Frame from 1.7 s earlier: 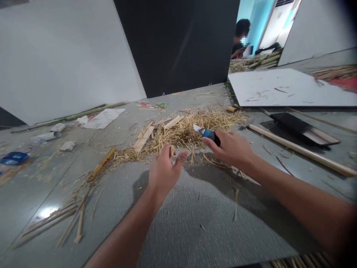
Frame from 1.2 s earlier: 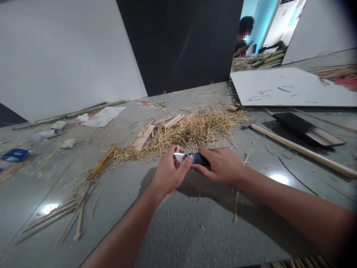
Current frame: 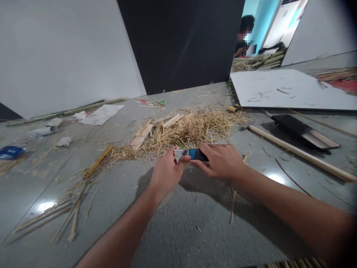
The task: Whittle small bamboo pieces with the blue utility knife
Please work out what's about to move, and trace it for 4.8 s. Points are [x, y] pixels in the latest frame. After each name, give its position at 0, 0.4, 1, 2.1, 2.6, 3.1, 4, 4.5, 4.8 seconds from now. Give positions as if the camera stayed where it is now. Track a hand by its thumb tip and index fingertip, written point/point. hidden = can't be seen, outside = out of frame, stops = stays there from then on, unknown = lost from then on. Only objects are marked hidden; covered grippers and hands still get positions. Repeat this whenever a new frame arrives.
blue and black utility knife: [193, 154] [197, 145] [194, 157] [196, 155] [195, 153] [193, 153] [195, 147] [196, 148] [195, 154]
short flat bamboo piece: [176, 154] [174, 155] [174, 157] [177, 157] [176, 154] [173, 153] [165, 165] [168, 163] [172, 156]
left hand: [189, 155]/[181, 156] [184, 150]/[178, 161] [188, 157]/[182, 153] [190, 155]/[183, 157] [189, 154]/[181, 154] [184, 150]/[177, 158] [175, 146]/[170, 156] [184, 152]/[176, 157] [190, 158]/[181, 157]
right hand: [191, 160]/[203, 152] [196, 151]/[208, 146] [192, 164]/[201, 156] [193, 162]/[205, 155] [192, 160]/[206, 155] [192, 156]/[205, 154] [192, 154]/[206, 153] [193, 155]/[206, 152] [192, 161]/[202, 157]

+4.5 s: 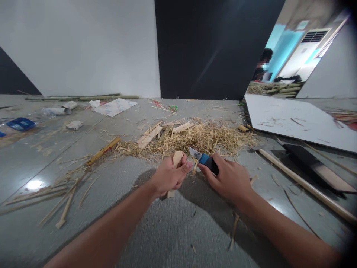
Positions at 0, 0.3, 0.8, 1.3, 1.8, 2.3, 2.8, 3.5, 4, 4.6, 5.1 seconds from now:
blue and black utility knife: [204, 159] [202, 166] [200, 167] [203, 165] [215, 149] [201, 166] [201, 166] [208, 154] stops
short flat bamboo piece: [175, 168] [180, 162] [183, 163] [182, 163] [171, 154] [180, 164] [181, 164] [178, 157] [174, 152] [171, 164] [176, 164]
left hand: [194, 161]/[183, 164] [199, 169]/[188, 166] [197, 170]/[192, 165] [198, 168]/[190, 164] [188, 157]/[177, 159] [196, 169]/[187, 162] [196, 169]/[188, 161] [187, 157]/[179, 161] [179, 154]/[182, 154] [180, 156]/[174, 146] [184, 157]/[181, 148]
right hand: [200, 166]/[213, 166] [198, 172]/[209, 170] [197, 174]/[209, 170] [199, 172]/[212, 167] [212, 153]/[224, 158] [198, 173]/[209, 170] [203, 174]/[208, 171] [208, 161]/[217, 162] [206, 164]/[214, 164] [208, 159]/[215, 162] [206, 160]/[214, 163]

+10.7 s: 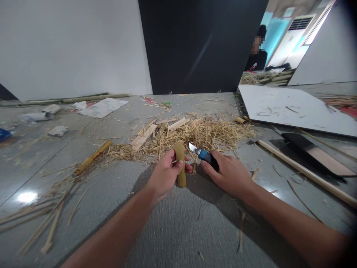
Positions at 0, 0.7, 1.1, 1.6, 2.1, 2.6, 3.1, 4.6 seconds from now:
blue and black utility knife: [203, 154] [203, 154] [203, 154] [205, 153] [205, 156] [200, 167] stops
short flat bamboo piece: [181, 164] [181, 163] [182, 164] [184, 166] [183, 156] [183, 159] stops
left hand: [185, 162]/[186, 154] [186, 161]/[187, 155] [188, 161]/[188, 158] [192, 162]/[190, 161] [191, 161]/[184, 142] [195, 169]/[186, 152] [196, 170]/[190, 159] [196, 172]/[186, 162]
right hand: [202, 162]/[212, 164] [202, 161]/[211, 163] [203, 162]/[211, 163] [204, 160]/[212, 163] [203, 164]/[210, 163] [201, 177]/[205, 171] [202, 177]/[206, 172] [201, 179]/[207, 174]

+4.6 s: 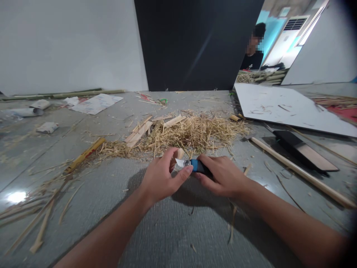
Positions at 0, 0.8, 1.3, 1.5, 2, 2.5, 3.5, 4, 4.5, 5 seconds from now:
blue and black utility knife: [195, 165] [197, 159] [195, 166] [196, 167] [198, 160] [195, 162] [198, 164] [197, 156] [193, 163] [195, 163]
short flat bamboo piece: [178, 158] [174, 155] [178, 157] [178, 158] [175, 154] [178, 156] [179, 157] [174, 151] [171, 152] [176, 155]
left hand: [190, 168]/[181, 159] [189, 161]/[176, 155] [191, 169]/[177, 163] [192, 170]/[176, 164] [191, 162]/[171, 165] [189, 165]/[173, 166] [193, 169]/[173, 167] [190, 158]/[168, 162] [189, 166]/[169, 162] [191, 171]/[175, 162]
right hand: [195, 175]/[201, 170] [197, 167]/[204, 162] [195, 176]/[202, 173] [196, 178]/[202, 174] [198, 168]/[206, 163] [196, 172]/[202, 167] [199, 173]/[205, 165] [197, 163]/[205, 157] [191, 172]/[199, 167] [192, 174]/[200, 166]

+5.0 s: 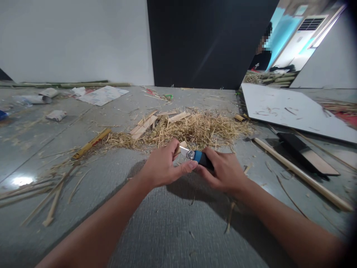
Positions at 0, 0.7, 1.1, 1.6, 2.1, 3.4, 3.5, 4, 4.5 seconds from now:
blue and black utility knife: [199, 157] [198, 161] [198, 161] [199, 159] [202, 155] [196, 159] [196, 159] [199, 158] [208, 141]
left hand: [194, 163]/[179, 155] [195, 166]/[179, 160] [196, 165]/[180, 160] [196, 162]/[179, 159] [197, 156]/[176, 157] [199, 165]/[189, 162] [199, 165]/[189, 164] [195, 162]/[185, 160] [191, 149]/[180, 153]
right hand: [195, 167]/[203, 161] [196, 171]/[203, 166] [195, 172]/[203, 167] [197, 168]/[205, 161] [201, 163]/[209, 156] [195, 169]/[202, 165] [195, 170]/[203, 166] [196, 167]/[205, 163] [205, 148]/[215, 152]

